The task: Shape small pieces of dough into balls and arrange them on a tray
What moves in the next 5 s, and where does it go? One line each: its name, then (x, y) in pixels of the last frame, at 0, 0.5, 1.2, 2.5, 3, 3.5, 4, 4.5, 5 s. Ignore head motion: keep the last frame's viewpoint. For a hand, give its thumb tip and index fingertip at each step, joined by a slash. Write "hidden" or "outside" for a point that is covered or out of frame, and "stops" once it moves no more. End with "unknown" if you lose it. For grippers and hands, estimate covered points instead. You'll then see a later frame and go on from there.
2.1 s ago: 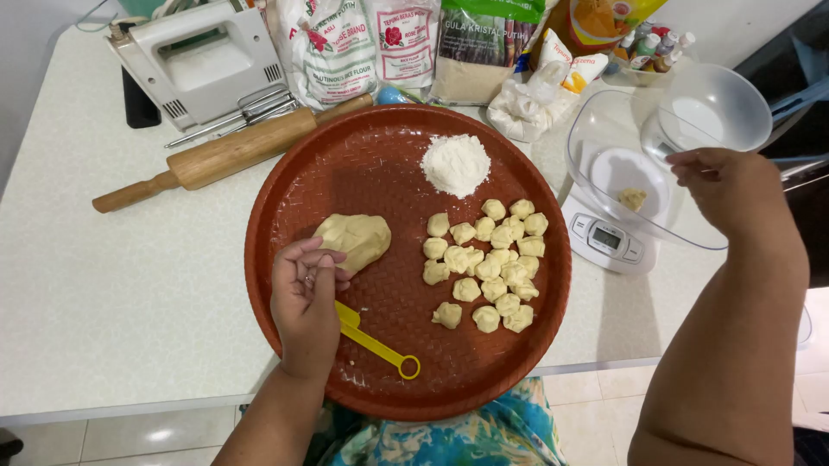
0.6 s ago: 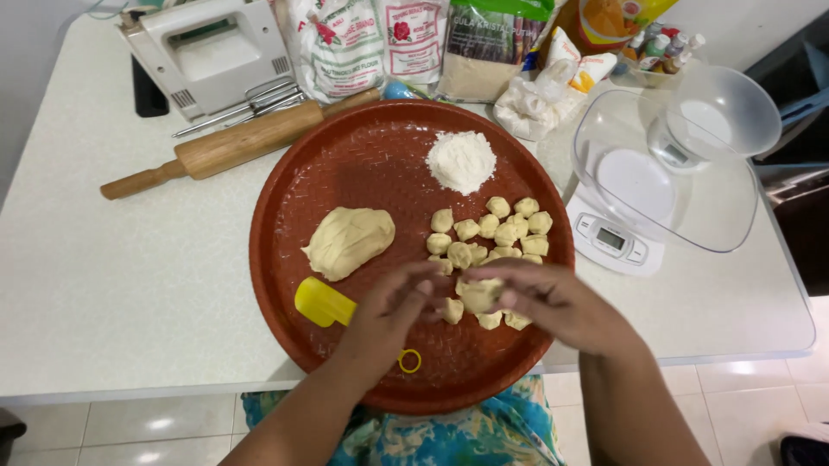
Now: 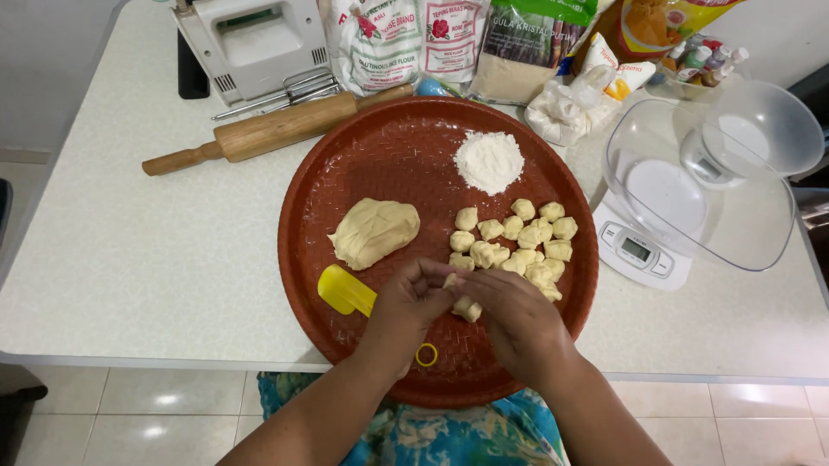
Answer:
yellow plastic spatula: (367, 308) (367, 308) (367, 308) (477, 253) (434, 244) (444, 240) (457, 231) (485, 213) (404, 253)
large lump of dough: (376, 232) (376, 232) (376, 232) (382, 215) (394, 247) (382, 253) (382, 212) (375, 226) (376, 218)
small dough ball: (455, 282) (486, 308) (511, 340) hidden hidden hidden (506, 341) stops
left hand: (460, 288)/(456, 275) (480, 311)/(485, 308) (351, 231)/(355, 215) (370, 224)/(367, 194) (381, 262)/(371, 238) (357, 263)/(362, 237) (371, 207)/(376, 173) (374, 277)/(366, 236) (374, 254)/(349, 230)
right hand: (484, 301)/(459, 285) (479, 319)/(476, 288) (524, 339)/(492, 299) (492, 294)/(488, 280) (466, 289)/(454, 251) (468, 284)/(460, 246) (472, 259)/(466, 242) (497, 250)/(488, 231) (443, 284)/(414, 235)

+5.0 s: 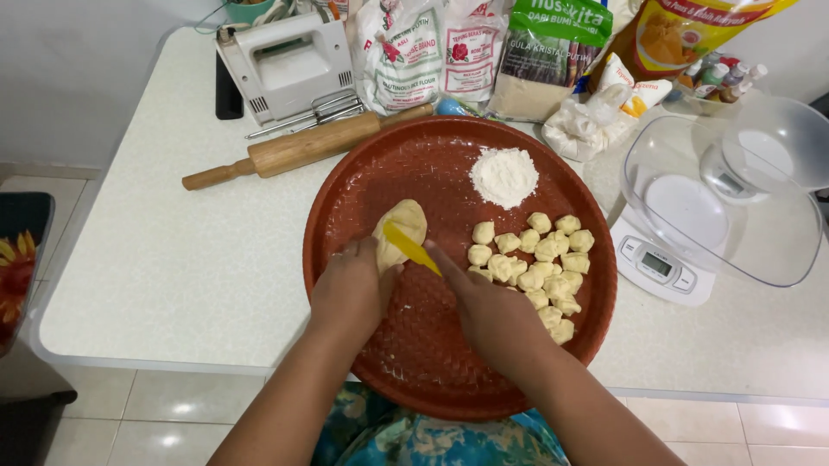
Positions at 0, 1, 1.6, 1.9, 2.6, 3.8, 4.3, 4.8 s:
yellow plastic spatula: (431, 264) (389, 254) (390, 249) (513, 183) (546, 175) (414, 268) (393, 256) (397, 265)
left hand: (396, 267)/(372, 244) (389, 280)/(369, 257) (391, 281)/(368, 259) (394, 281)/(369, 260) (394, 281)/(369, 261) (388, 277)/(370, 261) (379, 278)/(366, 262) (387, 282)/(369, 263)
right hand: (463, 296)/(436, 249) (438, 291)/(399, 247) (435, 276)/(397, 234) (541, 214)/(518, 174) (561, 191)/(548, 152) (469, 311)/(427, 266) (444, 293)/(405, 252) (448, 305)/(408, 263)

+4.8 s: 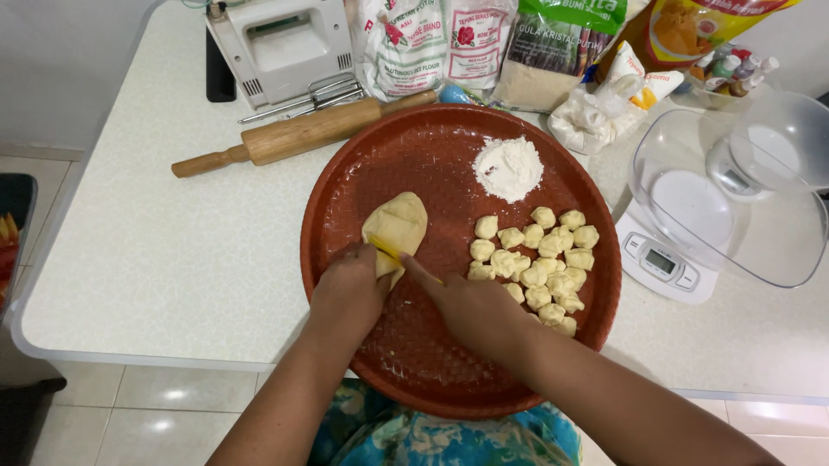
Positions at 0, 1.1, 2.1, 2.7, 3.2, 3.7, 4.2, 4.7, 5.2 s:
yellow plastic spatula: (400, 260) (435, 261) (433, 286) (504, 274) (506, 286) (492, 293) (448, 295) (476, 299) (521, 276)
medium chunk of dough: hidden (357, 262) (414, 290) (418, 287) (418, 278) (422, 283) (414, 294) (412, 291) (460, 264)
left hand: (388, 275)/(370, 255) (355, 260)/(346, 235) (411, 301)/(398, 254) (416, 304)/(404, 280) (421, 290)/(405, 276) (435, 287)/(408, 266) (390, 298)/(389, 294) (398, 301)/(388, 297) (441, 279)/(433, 275)
right hand: (451, 301)/(411, 257) (479, 296)/(443, 249) (482, 339)/(442, 279) (518, 306)/(509, 251) (518, 317)/(514, 267) (512, 327)/(503, 275) (488, 346)/(455, 284) (492, 319)/(478, 268) (536, 315)/(534, 263)

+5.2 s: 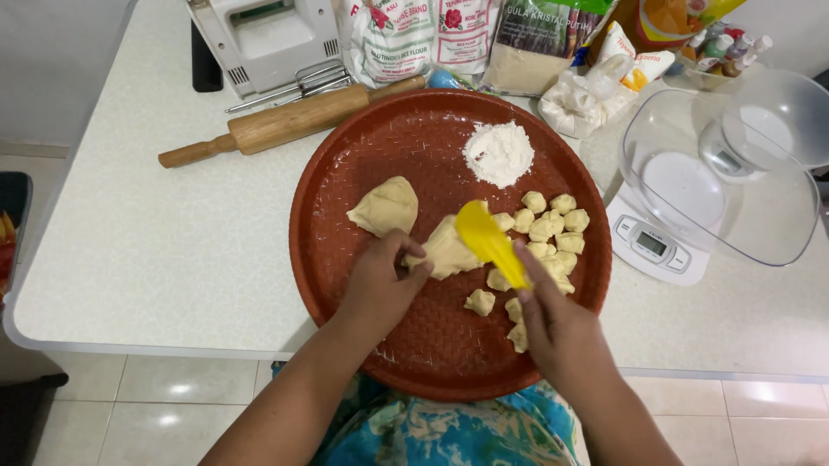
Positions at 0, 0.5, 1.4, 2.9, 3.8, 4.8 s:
yellow plastic spatula: (506, 260) (447, 288) (422, 288) (402, 319) (417, 314) (417, 314)
medium chunk of dough: (447, 250) (428, 260) stops
small dough piece: hidden hidden hidden (363, 262) (667, 180) (694, 198)
left hand: (428, 265)/(420, 262) (407, 281)/(402, 264) (403, 281)/(400, 270) (358, 274)/(351, 265) (427, 265)/(417, 235) (407, 254)/(405, 237)
right hand: (522, 298)/(519, 247) (477, 335)/(454, 273) (464, 351)/(432, 283) (419, 337)/(404, 284) (657, 187)/(689, 176) (810, 148)/(796, 149)

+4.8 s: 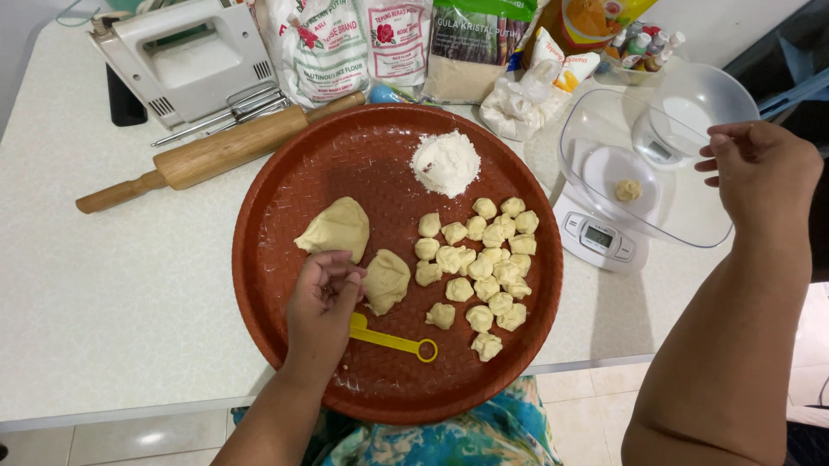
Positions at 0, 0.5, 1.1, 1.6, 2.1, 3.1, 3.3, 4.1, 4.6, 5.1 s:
small dough piece: (627, 190) (627, 190) (627, 190) (628, 190) (658, 165) (615, 189) stops
right hand: (720, 138)/(708, 139) (699, 145)/(693, 147) (667, 177)/(658, 172) (624, 201)/(629, 187) (670, 171)/(669, 152) (740, 144)/(729, 130) (740, 142)/(726, 130) (740, 141)/(726, 130) (601, 232)/(577, 224) (411, 372)/(393, 354)

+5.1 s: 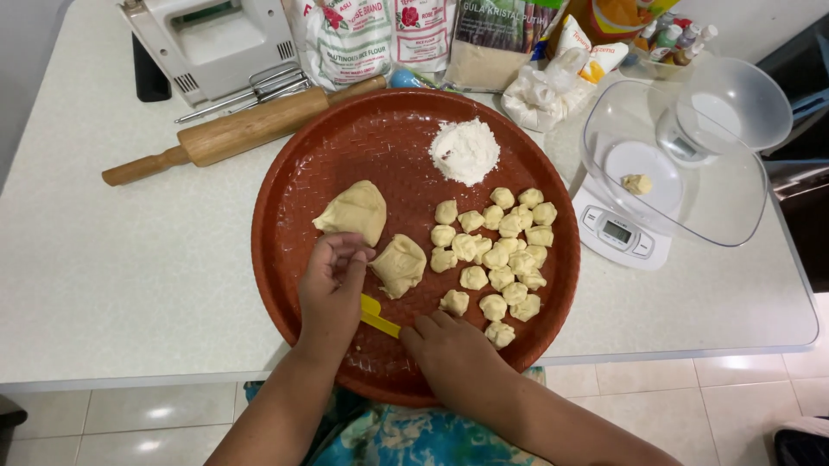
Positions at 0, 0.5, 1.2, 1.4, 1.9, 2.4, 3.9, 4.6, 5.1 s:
yellow plastic spatula: (382, 324) (383, 332) (420, 296) (420, 300) (411, 299) (433, 313) (388, 328) stops
tiny scrap of dough: hidden hidden hidden hidden hidden (371, 287) (537, 315) (677, 173) (644, 178)
left hand: (361, 255)/(363, 242) (326, 250)/(332, 236) (396, 301)/(376, 288) (390, 299)/(378, 288) (384, 296)/(376, 300) (372, 288)/(364, 298) (456, 309)/(468, 284) (370, 236)/(371, 219) (366, 238)/(368, 222)
right hand: (422, 356)/(404, 338) (445, 359)/(407, 327) (489, 341)/(448, 299) (482, 344)/(446, 304) (461, 342)/(427, 300) (478, 362)/(452, 314) (533, 320)/(536, 297) (683, 173)/(679, 162) (686, 157)/(677, 150)

